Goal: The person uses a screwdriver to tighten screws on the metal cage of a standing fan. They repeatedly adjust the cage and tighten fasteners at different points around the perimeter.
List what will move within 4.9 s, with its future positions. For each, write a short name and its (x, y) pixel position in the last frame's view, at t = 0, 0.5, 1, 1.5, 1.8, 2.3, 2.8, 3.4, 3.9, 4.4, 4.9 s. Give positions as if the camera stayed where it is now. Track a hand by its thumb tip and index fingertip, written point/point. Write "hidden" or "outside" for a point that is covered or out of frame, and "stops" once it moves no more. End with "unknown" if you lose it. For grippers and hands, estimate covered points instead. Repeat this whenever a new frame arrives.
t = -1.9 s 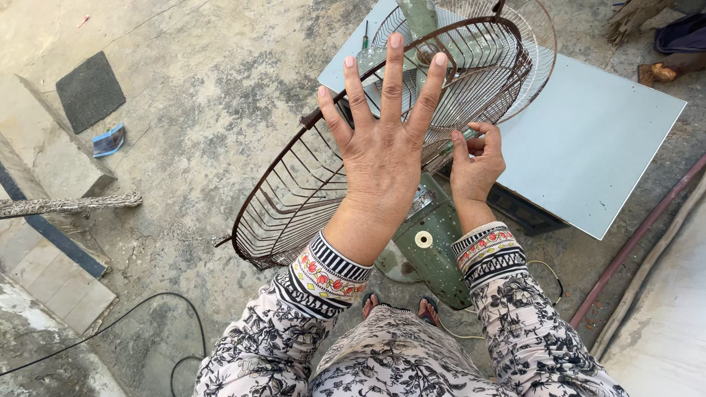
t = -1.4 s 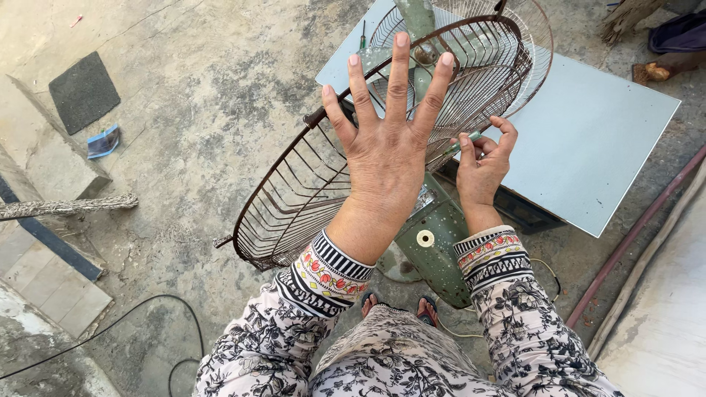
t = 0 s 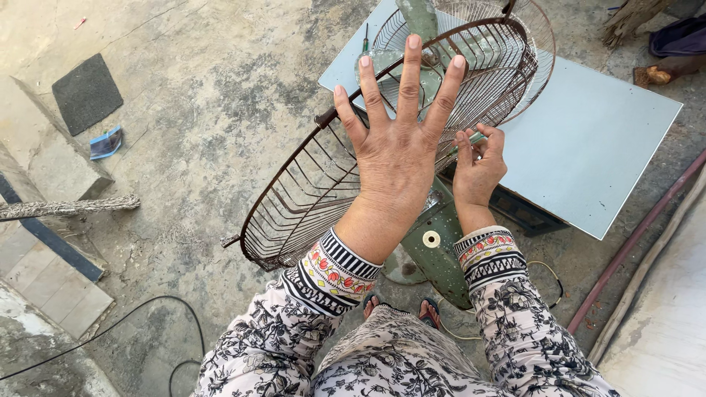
left hand: (414, 123)/(458, 61) (428, 122)/(461, 61) (432, 123)/(462, 58) (414, 126)/(460, 64) (419, 122)/(463, 59) (424, 123)/(461, 59) (418, 120)/(461, 66) (416, 124)/(460, 65) (422, 117)/(461, 63) (428, 121)/(472, 62) (443, 118)/(475, 64)
right hand: (460, 135)/(476, 129) (468, 136)/(492, 122) (462, 134)/(469, 128) (461, 132)/(475, 120) (469, 134)/(483, 125) (462, 133)/(479, 129) (468, 130)/(481, 126) (462, 131)/(476, 129) (474, 130)/(485, 125) (470, 129)/(490, 125) (478, 126)/(488, 120)

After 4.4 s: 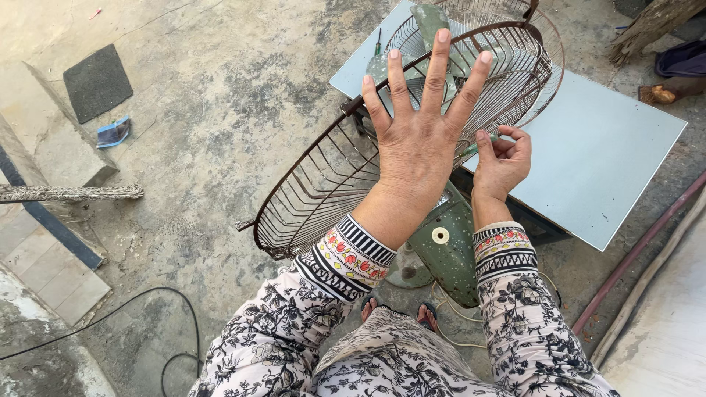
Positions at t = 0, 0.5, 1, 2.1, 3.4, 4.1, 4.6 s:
green-handled screwdriver: (477, 144) (478, 142) (482, 144) (483, 141) (489, 134) (489, 135) (486, 142)
left hand: (441, 118)/(490, 60) (456, 116)/(492, 61) (455, 115)/(495, 63) (457, 113)/(498, 65) (453, 109)/(503, 63) (461, 119)/(504, 63) (459, 113)/(509, 53)
right hand: (478, 133)/(499, 130) (487, 130)/(497, 125) (487, 130)/(513, 126) (489, 126)/(520, 111) (488, 125)/(497, 120) (481, 134)/(504, 108) (492, 133)/(510, 122)

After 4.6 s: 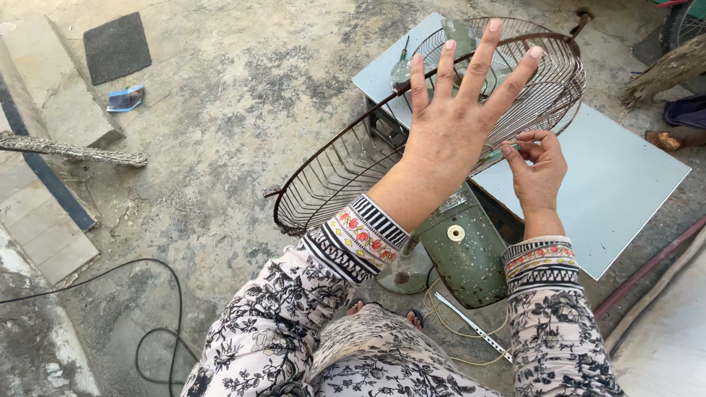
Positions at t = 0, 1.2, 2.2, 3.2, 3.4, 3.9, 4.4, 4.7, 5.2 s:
green-handled screwdriver: (496, 154) (477, 215) (421, 236) hidden hidden (443, 241) (429, 241) (438, 242) hidden
rusty brown wire fan cage: (432, 139) (465, 156) (442, 169) (446, 170) (443, 169) (445, 172) (443, 173) (445, 171) (454, 157)
left hand: (479, 116)/(538, 59) (461, 151)/(527, 108) (450, 179)/(508, 161) (450, 187)/(476, 176) (452, 186)/(478, 175) (435, 208)/(469, 187) (450, 195)/(470, 188) (450, 197)/(466, 187) (409, 236)/(440, 210)
right hand: (504, 147)/(522, 138) (479, 220)/(497, 215) (420, 236)/(432, 227) (419, 236)/(423, 230) (415, 238)/(410, 233) (444, 241)/(446, 234) (426, 236)/(431, 234) (416, 231)/(422, 234) (438, 216)/(448, 213)

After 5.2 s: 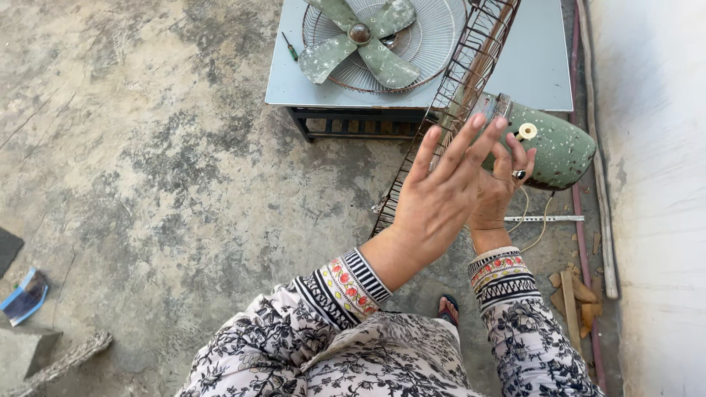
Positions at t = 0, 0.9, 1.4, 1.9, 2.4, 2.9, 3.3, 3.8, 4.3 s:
rusty brown wire fan cage: (463, 90) (460, 75) (455, 77) (452, 75) (459, 76) (461, 79) (463, 79) (460, 72) (455, 77)
left hand: (467, 187)/(480, 146) (462, 174)/(454, 156) (452, 171)/(450, 156) (449, 171)/(448, 153) (451, 169)/(450, 155) (448, 168)/(450, 143) (447, 169)/(451, 142) (449, 171)/(442, 155) (445, 171)/(443, 150)
right hand: (456, 158)/(463, 149) (455, 165)/(452, 155) (453, 163)/(454, 155) (447, 162)/(450, 158) (449, 162)/(451, 155) (451, 159)/(451, 155) stops

